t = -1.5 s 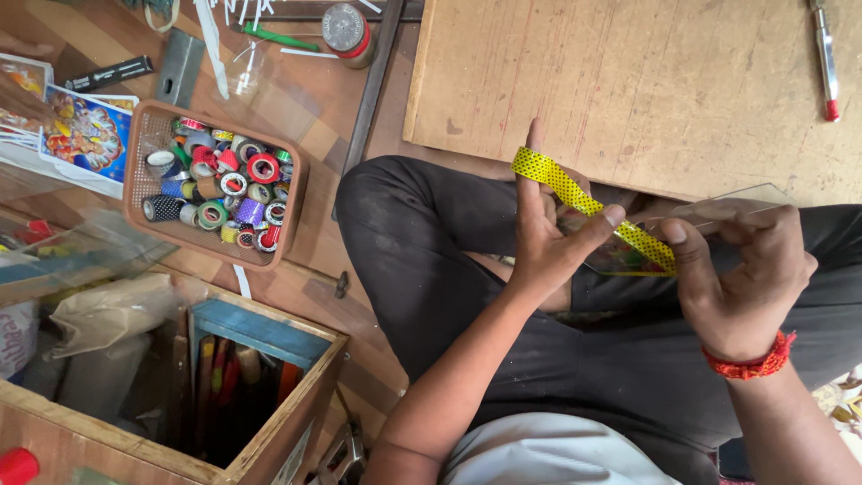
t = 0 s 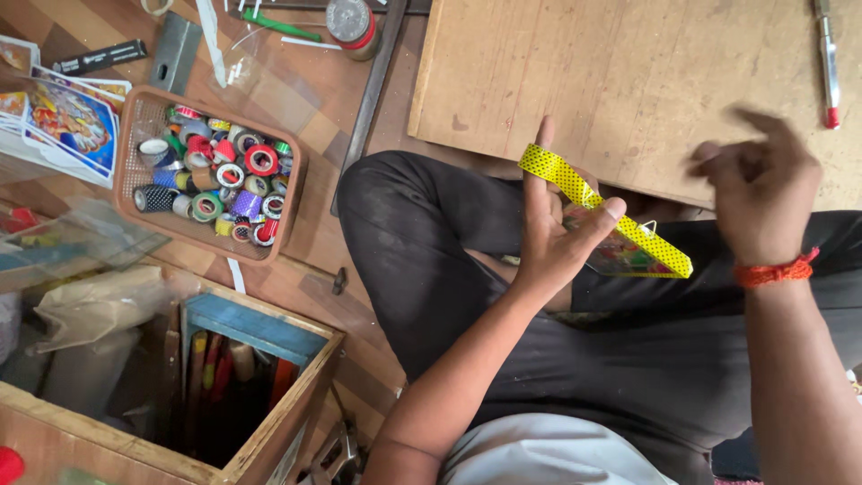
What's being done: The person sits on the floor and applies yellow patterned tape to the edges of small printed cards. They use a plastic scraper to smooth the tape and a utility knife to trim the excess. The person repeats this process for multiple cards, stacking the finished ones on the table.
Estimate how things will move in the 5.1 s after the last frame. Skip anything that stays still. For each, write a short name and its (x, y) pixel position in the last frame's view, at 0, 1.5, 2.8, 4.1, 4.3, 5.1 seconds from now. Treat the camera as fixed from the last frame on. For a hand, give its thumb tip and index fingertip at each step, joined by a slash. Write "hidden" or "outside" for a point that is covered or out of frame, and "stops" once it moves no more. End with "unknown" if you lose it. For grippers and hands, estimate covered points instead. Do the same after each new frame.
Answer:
yellow dotted tape roll: (540, 162) (531, 177) (558, 221) (583, 249) (582, 235) (675, 181)
yellow-edged deity picture: (633, 247) (607, 237) (648, 268) (668, 301) (673, 299) (648, 234)
left hand: (618, 210)/(543, 126) (590, 201)/(538, 137) (638, 270)/(563, 180) (652, 313)/(598, 206) (655, 298)/(593, 192) (687, 259)/(685, 167)
right hand: (707, 140)/(724, 109) (624, 254)/(629, 227) (664, 275)/(701, 268) (685, 321)/(724, 317) (685, 315)/(705, 299) (653, 263)/(664, 243)

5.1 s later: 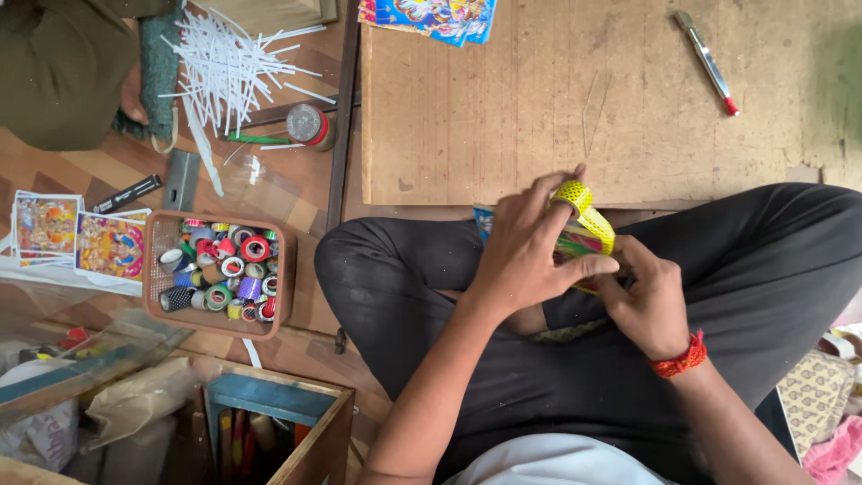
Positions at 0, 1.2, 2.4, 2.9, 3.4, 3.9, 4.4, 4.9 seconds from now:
yellow dotted tape roll: (571, 197) (447, 180) (440, 170) (444, 170) (441, 173) (425, 172) (400, 165) (404, 152)
yellow-edged deity picture: (572, 245) (552, 243) (542, 233) (543, 234) (539, 238) (533, 216) (499, 168) (536, 162)
left hand: (603, 261)/(574, 183) (496, 192)/(449, 157) (487, 181)/(438, 142) (490, 179)/(438, 143) (481, 181)/(442, 147) (494, 189)/(417, 142) (466, 161)/(395, 136) (465, 144)/(399, 122)
right hand: (592, 269)/(598, 249) (596, 258)/(599, 238) (618, 210)/(598, 214) (623, 233)/(599, 199) (490, 200)/(484, 176) (547, 191)/(551, 184) (511, 165)/(518, 157) (490, 199)/(485, 142)

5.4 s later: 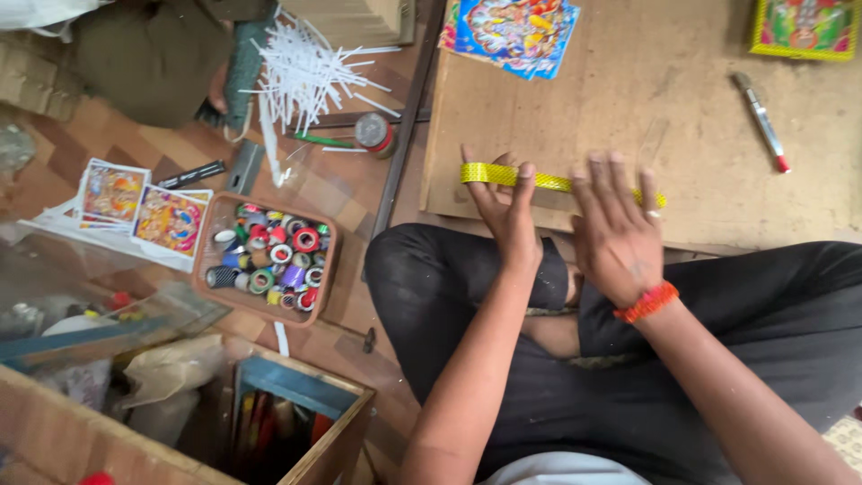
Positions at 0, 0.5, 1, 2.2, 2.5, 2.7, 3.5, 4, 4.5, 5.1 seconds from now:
yellow dotted tape roll: (474, 172) (476, 172) (475, 170) (542, 173) (542, 176) (541, 179) (547, 180) (545, 182) (547, 185) (533, 198)
yellow-edged deity picture: (572, 190) (586, 189) (582, 191) (614, 252) (616, 250) (616, 250) (620, 251) (620, 252) (619, 252) (602, 268)
left hand: (527, 170)/(466, 149) (522, 170)/(472, 150) (527, 170)/(466, 148) (559, 177)/(544, 150) (582, 188)/(551, 149) (584, 194)/(549, 153) (589, 193)/(550, 151) (576, 192)/(546, 152) (584, 201)/(551, 153) (575, 206)/(535, 170)
right hand: (574, 219)/(578, 169) (535, 187)/(524, 163) (647, 204)/(645, 181) (646, 263)/(650, 252) (649, 257)/(651, 247) (651, 257)/(654, 249) (685, 222)/(673, 211) (612, 218)/(607, 188) (620, 208)/(627, 213) (601, 244)/(599, 214)

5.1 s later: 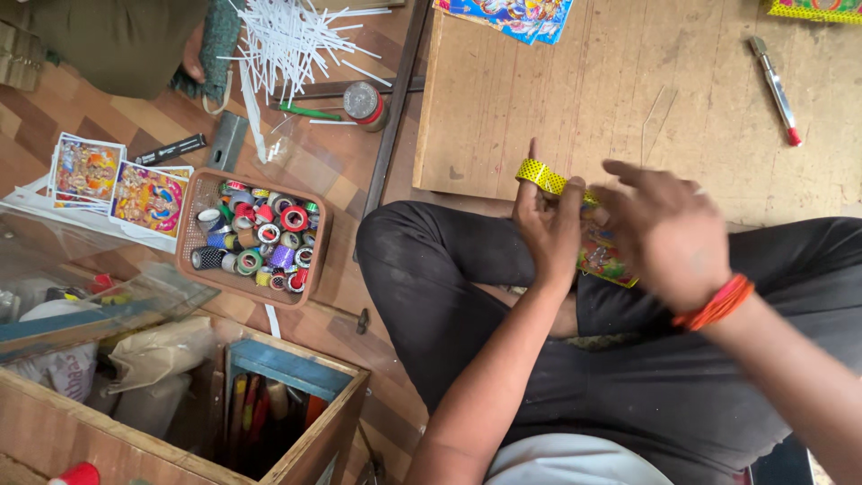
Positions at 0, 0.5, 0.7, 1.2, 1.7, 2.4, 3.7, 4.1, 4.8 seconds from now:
yellow dotted tape roll: (533, 172) (527, 177) (528, 181) (526, 192) (523, 193) (520, 196) (563, 195) (533, 192) (564, 262)
yellow-edged deity picture: (605, 247) (610, 243) (617, 244) (618, 246) (621, 249) (622, 248) (627, 250) (620, 249) (637, 290)
narrow clear scraper strip: (657, 121) (657, 121) (657, 121) (621, 119) (580, 117) hidden (652, 136) stops
left hand: (578, 181)/(536, 142) (575, 188)/(531, 146) (578, 192)/(531, 151) (582, 206)/(531, 164) (595, 223)/(516, 168) (594, 220)/(518, 172) (627, 237)/(567, 159) (610, 215)/(534, 159) (618, 306)/(599, 243)
right hand: (605, 222)/(604, 189) (668, 243)/(664, 214) (707, 227)/(721, 226) (624, 127)/(672, 62) (592, 162)/(584, 127) (597, 159)/(595, 122) (639, 253)/(611, 223) (652, 245)/(628, 215) (697, 305)/(707, 280)

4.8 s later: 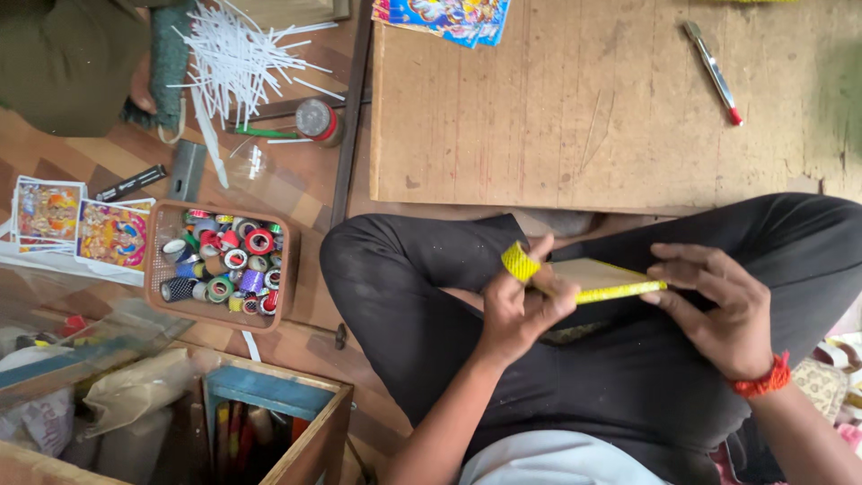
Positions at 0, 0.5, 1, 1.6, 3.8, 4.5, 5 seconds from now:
yellow dotted tape roll: (520, 261) (553, 327) (565, 308) (517, 296) (409, 142) stops
yellow-edged deity picture: (599, 280) (596, 304) (595, 303) (601, 277) outside stops
brown cardboard backing: hidden hidden hidden hidden outside (523, 155) (525, 151)
blue deity picture card: (439, 11) (439, 11) (439, 11) (439, 11) (439, 11) (439, 11) outside
left hand: (571, 302)/(550, 240) (601, 375)/(585, 307) (615, 379)/(584, 292) (563, 289)/(558, 270) outside (569, 212)/(564, 211) outside
right hand: (650, 292)/(657, 267) (664, 316)/(690, 277) (652, 341)/(640, 329) (619, 307)/(679, 263) (771, 117)/(796, 86) unknown

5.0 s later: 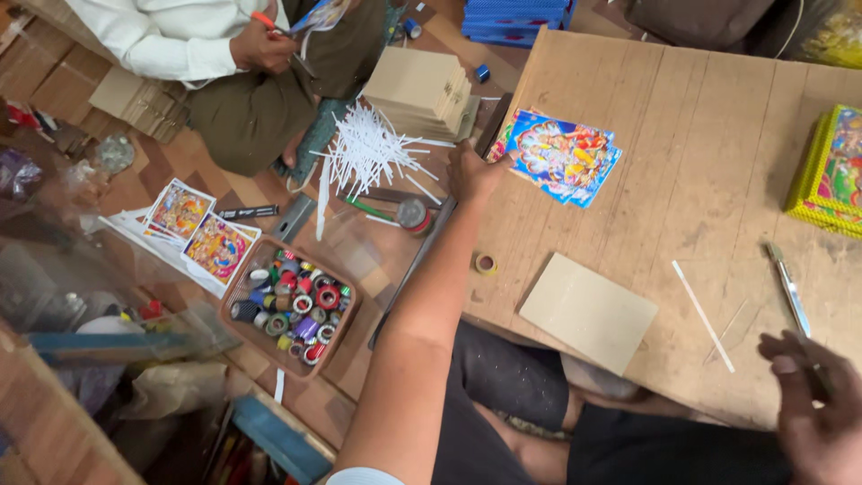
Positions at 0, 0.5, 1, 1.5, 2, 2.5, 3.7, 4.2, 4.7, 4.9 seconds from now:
blue deity picture card: (556, 151) (516, 131) (572, 291) (587, 311) (586, 314) (586, 315) stops
clear glass pane: (741, 317) (723, 312) (769, 327) (689, 322) (690, 304) (599, 310) (588, 317) (584, 316) (589, 320) (591, 322)
left hand: (517, 152)/(477, 129) (478, 115)/(476, 112) (631, 320)/(660, 331) (555, 355)/(564, 291) (557, 347)/(551, 303) (556, 345)/(550, 298) (522, 327)/(534, 305) (526, 325)/(533, 285) (550, 283)/(553, 257) (544, 282)/(552, 258)
right hand: (782, 359)/(794, 349) (763, 356)/(773, 348) (801, 376)/(815, 364) (724, 358)/(725, 345) (718, 343)/(719, 327) (668, 335)/(656, 318) (608, 387)/(624, 356) (614, 385)/(620, 332) (611, 394)/(640, 339) (611, 396)/(631, 345)

